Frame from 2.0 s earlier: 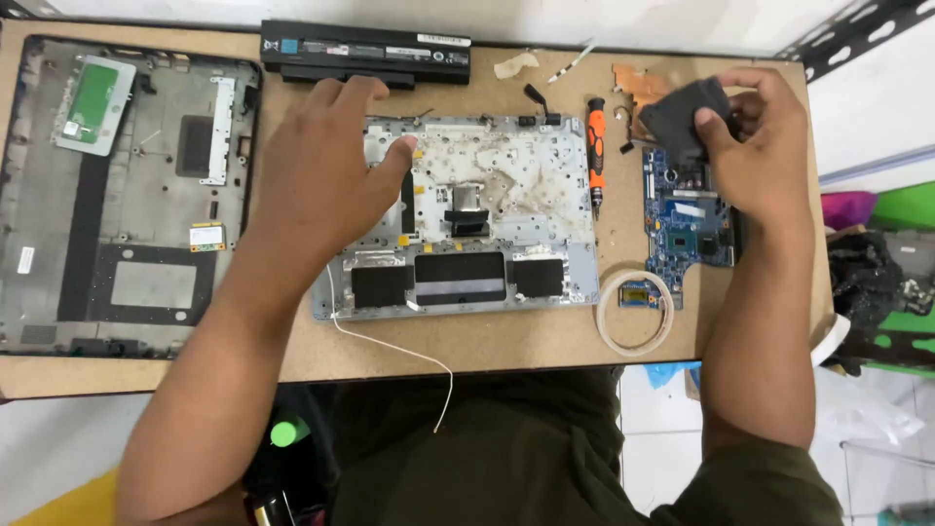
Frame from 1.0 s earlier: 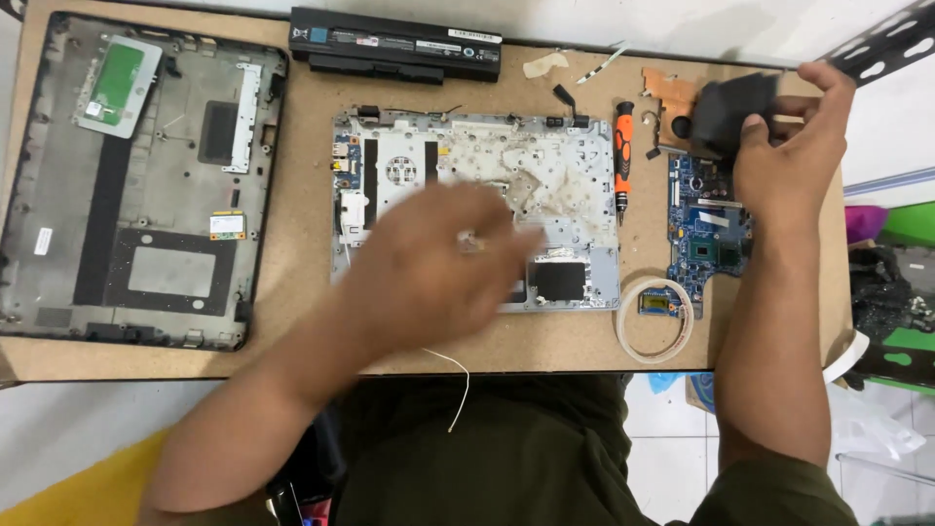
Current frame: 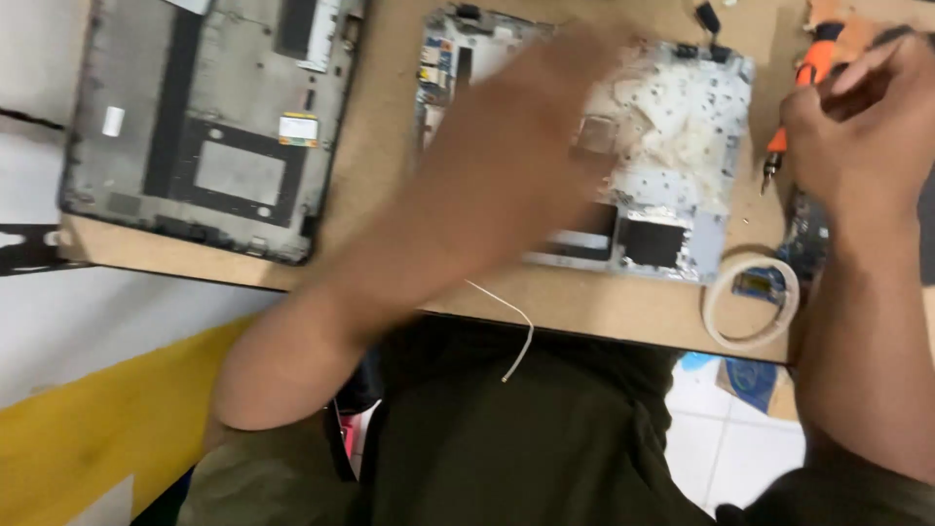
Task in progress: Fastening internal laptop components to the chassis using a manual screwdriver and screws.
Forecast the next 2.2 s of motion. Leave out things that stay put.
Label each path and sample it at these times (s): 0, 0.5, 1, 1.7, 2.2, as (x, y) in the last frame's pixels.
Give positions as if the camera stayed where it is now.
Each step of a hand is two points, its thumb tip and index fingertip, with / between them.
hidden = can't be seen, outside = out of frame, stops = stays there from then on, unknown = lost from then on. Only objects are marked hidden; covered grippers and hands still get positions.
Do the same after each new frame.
orange and black screwdriver: (799, 96) (787, 118) (790, 110) (867, 78) outside
left hand: (609, 145)/(641, 51) (510, 81)/outside (494, 66)/outside (479, 58)/outside (469, 63)/(444, 10)
right hand: (816, 85)/(850, 91) (802, 94)/(833, 90) (802, 94)/(832, 86) (889, 83)/outside outside

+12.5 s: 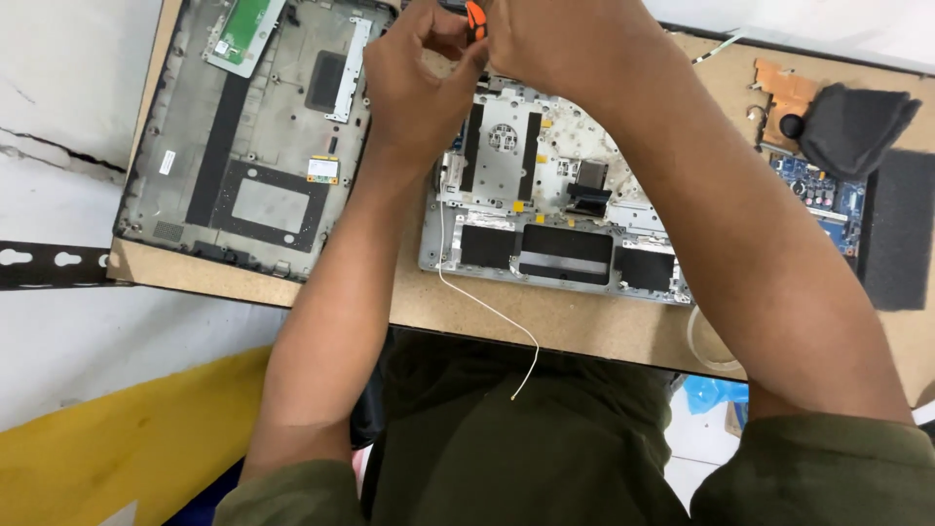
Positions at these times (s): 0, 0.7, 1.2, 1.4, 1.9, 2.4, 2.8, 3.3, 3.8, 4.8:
left hand: (491, 35)/(463, 52) (478, 20)/(463, 39) (473, 26)/outside (475, 28)/(465, 25) (468, 18)/(481, 15) (463, 27)/(473, 16) (477, 17)/(460, 40) (476, 20)/(482, 6) (473, 39)/(494, 4) (478, 35)/(516, 23)
right hand: (524, 16)/(539, 38) (521, 3)/(517, 38) (527, 1)/(528, 30) (488, 3)/(502, 31) outside outside outside outside outside outside/(487, 4)

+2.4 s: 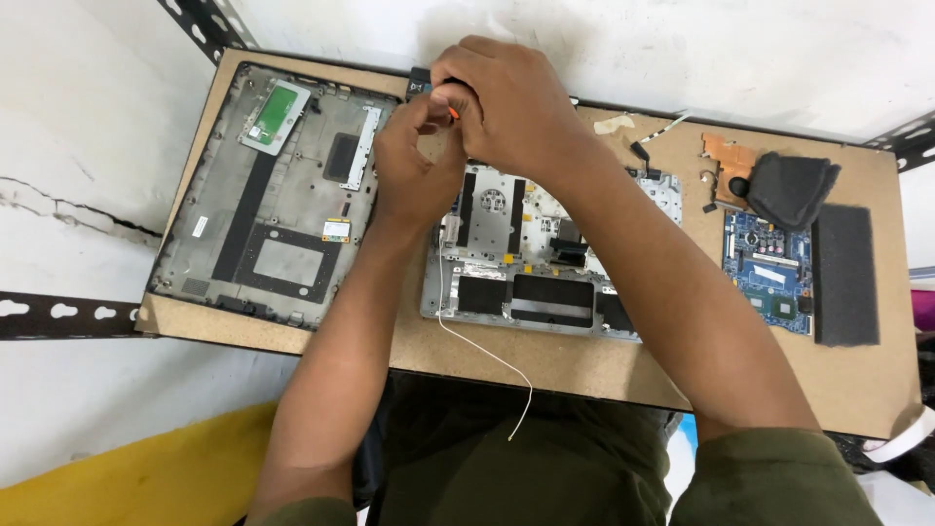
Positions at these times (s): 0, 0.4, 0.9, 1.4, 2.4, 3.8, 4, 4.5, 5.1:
orange and black screwdriver: (453, 114) (457, 122) (462, 115) (464, 115) (477, 121) hidden (462, 116) (467, 115) (459, 121)
left hand: (455, 122)/(462, 114) (466, 115)/(453, 131) (465, 117)/(470, 105) (463, 130)/(479, 104) (467, 127)/(497, 118) (467, 119)/(474, 113) (466, 124)/(461, 106) (475, 131)/(456, 100) (466, 119)/(483, 115)
right hand: (451, 86)/(442, 96) (457, 93)/(443, 100) (476, 97)/(456, 100) (470, 89)/(458, 99) (475, 87)/(473, 106) (432, 94)/(436, 116) (458, 89)/(455, 103) (455, 82)/(462, 100) (454, 97)/(451, 109)

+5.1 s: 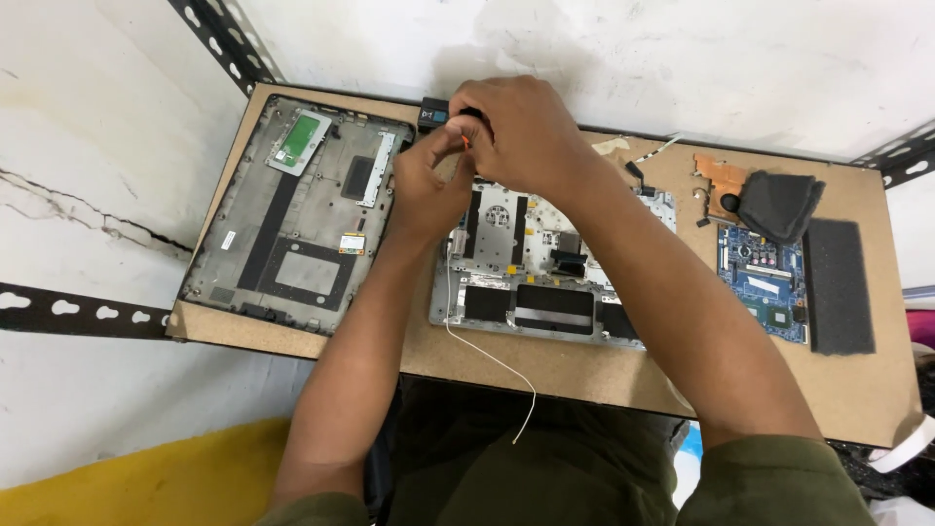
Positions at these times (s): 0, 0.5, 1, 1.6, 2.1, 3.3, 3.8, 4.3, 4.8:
left hand: (472, 139)/(487, 135) (478, 142)/(468, 132) (477, 144)/(466, 154) (486, 151)/(476, 141) (486, 153)/(478, 142) (470, 162)/(479, 133) (479, 163)/(483, 136) (485, 164)/(479, 164) (465, 165)/(477, 135)

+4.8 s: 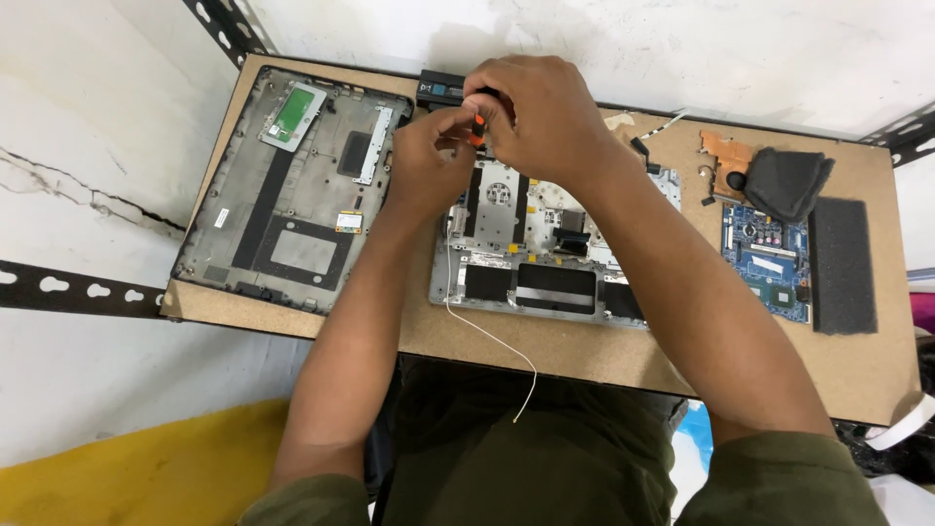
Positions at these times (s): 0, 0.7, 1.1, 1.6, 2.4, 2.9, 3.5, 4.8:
left hand: (464, 141)/(477, 109) (475, 146)/(479, 115) (467, 154)/(474, 150) (466, 154)/(473, 148) (483, 135)/(493, 103) (478, 133)/(484, 112) (476, 134)/(475, 104) (479, 128)/(480, 119)
right hand: (472, 95)/(469, 108) (476, 94)/(477, 109) (476, 94)/(475, 106) (492, 91)/(474, 99) (479, 95)/(469, 101) (469, 97)/(460, 101) (471, 94)/(462, 99) (457, 98)/(459, 105)

